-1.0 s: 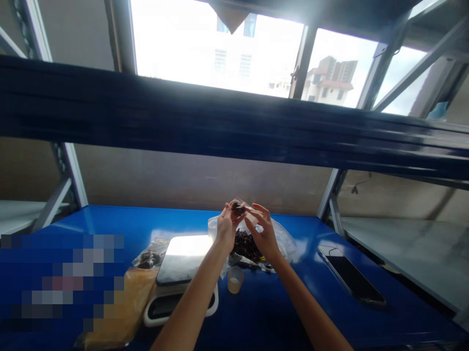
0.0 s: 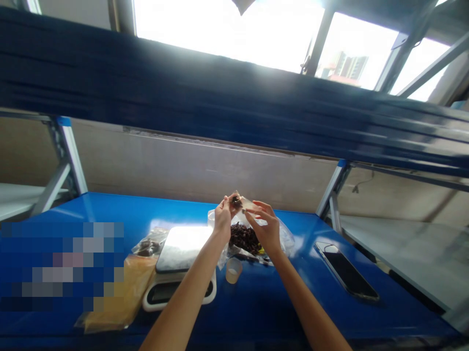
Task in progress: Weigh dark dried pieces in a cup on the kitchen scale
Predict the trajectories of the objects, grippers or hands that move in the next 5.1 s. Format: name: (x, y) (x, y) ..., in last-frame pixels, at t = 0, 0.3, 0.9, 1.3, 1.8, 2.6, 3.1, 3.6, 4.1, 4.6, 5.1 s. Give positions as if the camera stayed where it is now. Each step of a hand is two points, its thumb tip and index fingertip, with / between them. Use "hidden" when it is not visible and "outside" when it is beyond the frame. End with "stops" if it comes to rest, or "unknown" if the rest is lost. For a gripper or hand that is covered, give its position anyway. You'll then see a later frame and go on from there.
left hand: (228, 197)/(236, 194) (223, 195)/(231, 192) (219, 196)/(226, 193) (227, 196)/(233, 194) (231, 196)/(235, 195) (253, 206)/(241, 195) (240, 198)/(244, 199) (245, 198)/(242, 201) (245, 196)/(242, 200) stops

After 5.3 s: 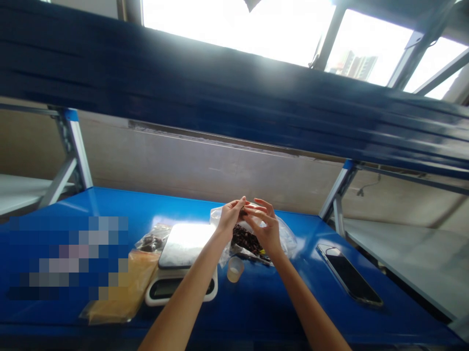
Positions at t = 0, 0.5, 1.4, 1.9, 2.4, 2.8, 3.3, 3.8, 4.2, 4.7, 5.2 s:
left hand: (249, 196)/(250, 204) (247, 197)/(248, 203) (247, 194)/(247, 200) (251, 200)/(250, 200) (247, 197)/(247, 198) (247, 196)/(247, 196) (248, 196)/(246, 198) (250, 196)/(251, 197) (242, 195)/(243, 195) (242, 201)/(239, 192) (246, 200)/(246, 194)

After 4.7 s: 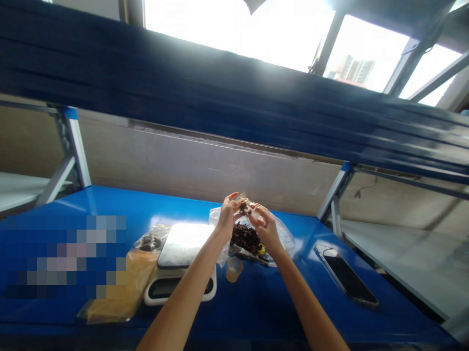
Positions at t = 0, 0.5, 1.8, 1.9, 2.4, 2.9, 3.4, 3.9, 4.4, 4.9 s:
left hand: (241, 201)/(238, 192) (245, 200)/(245, 195) (241, 197)/(243, 197) (240, 197)/(242, 197) (236, 194)/(241, 194) (244, 200)/(249, 198) (233, 192)/(241, 193) (244, 203)/(242, 199) (243, 198)/(237, 197) (242, 199)/(244, 192)

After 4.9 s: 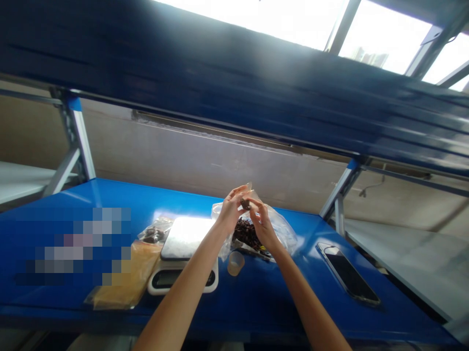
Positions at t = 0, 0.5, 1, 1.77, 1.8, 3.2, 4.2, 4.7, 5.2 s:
left hand: (245, 194)/(247, 188) (248, 196)/(247, 194) (250, 192)/(251, 193) (238, 192)/(238, 192) (236, 191)/(236, 191) (244, 193)/(244, 192) (241, 194)/(244, 193) (232, 193)/(235, 190) (247, 196)/(243, 189)
right hand: (252, 210)/(248, 200) (251, 210)/(249, 199) (249, 214)/(248, 199) (245, 217)/(241, 201) (245, 217)/(240, 201) (243, 222)/(244, 202) (242, 223)/(246, 203) (243, 223)/(243, 204) (244, 219)/(244, 201)

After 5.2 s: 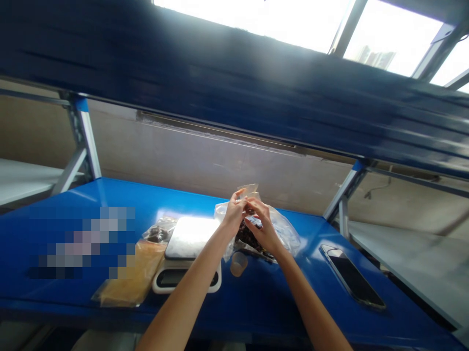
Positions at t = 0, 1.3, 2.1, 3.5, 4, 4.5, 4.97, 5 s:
small translucent tan pouch: (248, 194) (241, 196) (249, 203) (252, 205) stops
left hand: (250, 196)/(245, 189) (236, 195)/(237, 190) (249, 205)/(239, 190) (252, 194)/(250, 199) (254, 195)/(254, 199) (248, 192)/(251, 203) (255, 197)/(256, 206) (255, 197)/(256, 207)
right hand: (247, 220)/(246, 202) (246, 218)/(244, 210) (256, 211)/(255, 206) (263, 202)/(259, 204) (263, 202)/(256, 202) (264, 202)/(260, 205) (260, 203)/(254, 202) (260, 203)/(254, 202)

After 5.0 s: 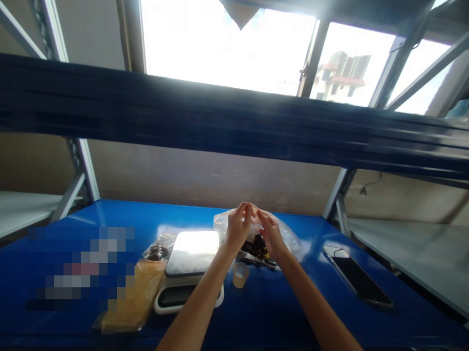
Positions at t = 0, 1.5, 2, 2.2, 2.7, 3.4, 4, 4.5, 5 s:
small translucent tan pouch: (254, 214) (254, 215) (253, 216) (253, 216) (255, 217) (252, 219) (246, 214) (239, 209) (147, 252)
left hand: (252, 205)/(254, 214) (253, 205)/(254, 208) (255, 207)/(255, 210) (255, 207)/(255, 210) (258, 209)/(257, 212) (250, 203)/(254, 210) (241, 200)/(244, 206) (225, 192)/(233, 197) (138, 233)/(134, 236)
right hand: (258, 210)/(252, 209) (263, 210)/(259, 211) (260, 211)/(255, 212) (260, 211)/(256, 208) (259, 212)/(255, 213) (258, 212)/(255, 213) (250, 216)/(248, 211) (249, 217)/(247, 210) (257, 211)/(253, 211)

